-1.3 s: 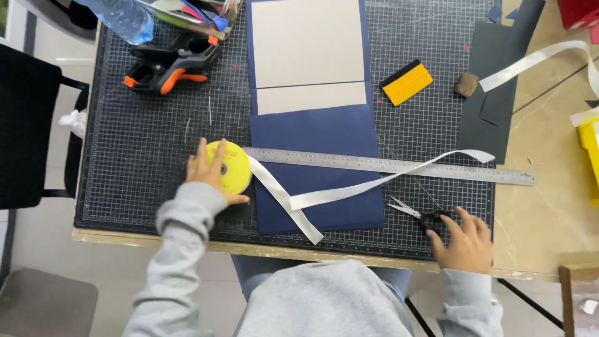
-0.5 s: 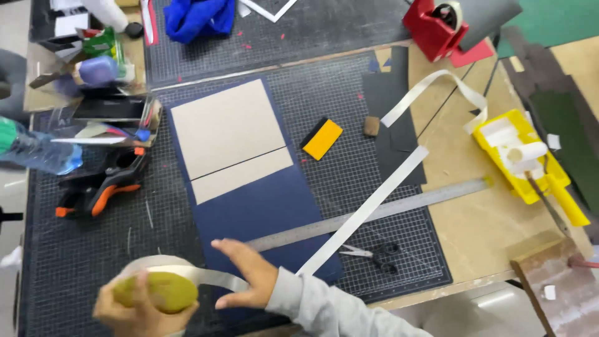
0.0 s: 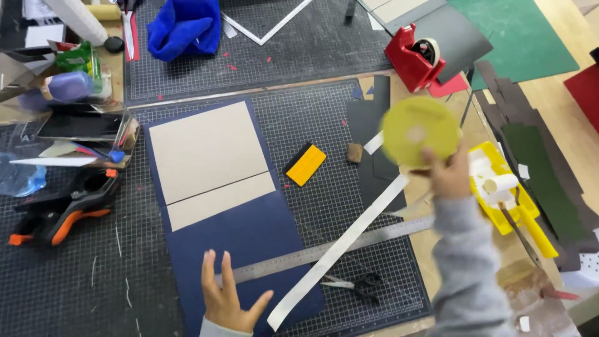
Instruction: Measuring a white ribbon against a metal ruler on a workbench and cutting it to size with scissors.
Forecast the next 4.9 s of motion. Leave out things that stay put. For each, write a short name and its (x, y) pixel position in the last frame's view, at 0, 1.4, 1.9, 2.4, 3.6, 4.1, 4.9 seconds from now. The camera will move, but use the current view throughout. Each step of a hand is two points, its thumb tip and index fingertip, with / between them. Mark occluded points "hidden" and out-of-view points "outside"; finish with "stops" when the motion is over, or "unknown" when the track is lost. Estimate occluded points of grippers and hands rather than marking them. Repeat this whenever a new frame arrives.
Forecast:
yellow spool of white ribbon: (419, 133) (443, 121) stops
cut strip of white ribbon: (339, 248) (336, 250) (347, 243) (339, 253) outside (244, 336) (282, 334)
navy blue paper sheet: (245, 267) (191, 295) (201, 282) (43, 315) (46, 322) stops
black-handled scissors: (356, 286) (356, 286) (356, 286) (356, 286) (359, 288) (383, 297) outside
left hand: (275, 296)/(229, 256) outside (190, 327)/(121, 327) outside (192, 328)/(206, 320) (220, 321)/(221, 305) outside
right hand: (425, 149)/(442, 131) (389, 180)/(398, 182) (402, 209)/(397, 213) (429, 196)/(408, 199) (375, 297)/(379, 284) (392, 304)/(397, 295) outside

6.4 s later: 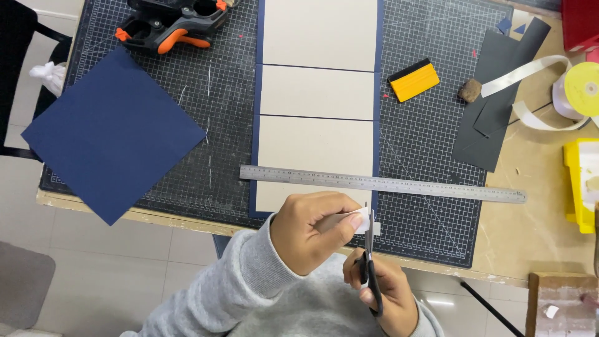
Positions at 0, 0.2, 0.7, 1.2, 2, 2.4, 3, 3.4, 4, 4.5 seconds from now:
cut strip of white ribbon: (360, 221) (360, 219) (359, 218) (364, 225) (365, 225) (368, 228) (371, 233) (369, 233) (365, 230) (361, 223)
black-handled scissors: (369, 255) (369, 254) (366, 254) (371, 255) (372, 257) (376, 257) (375, 257) (373, 256) (370, 254) (398, 230)
left hand: (358, 215)/(360, 226) (356, 214)/(362, 222) (355, 212)/(361, 223) (363, 220)/(364, 233) (362, 220)/(365, 233) (369, 226)/(373, 241) (370, 232)/(369, 251) (369, 231)/(368, 251) (364, 226)/(362, 242) (354, 217)/(363, 219)
right hand: (363, 290)/(360, 290) (361, 289)/(359, 291) (359, 288)/(362, 292) (367, 291)/(360, 286) (369, 293)/(363, 286) (375, 293)/(363, 286) (375, 294)/(362, 285) (372, 292)/(364, 285) (361, 286)/(363, 288) (381, 248)/(380, 242)

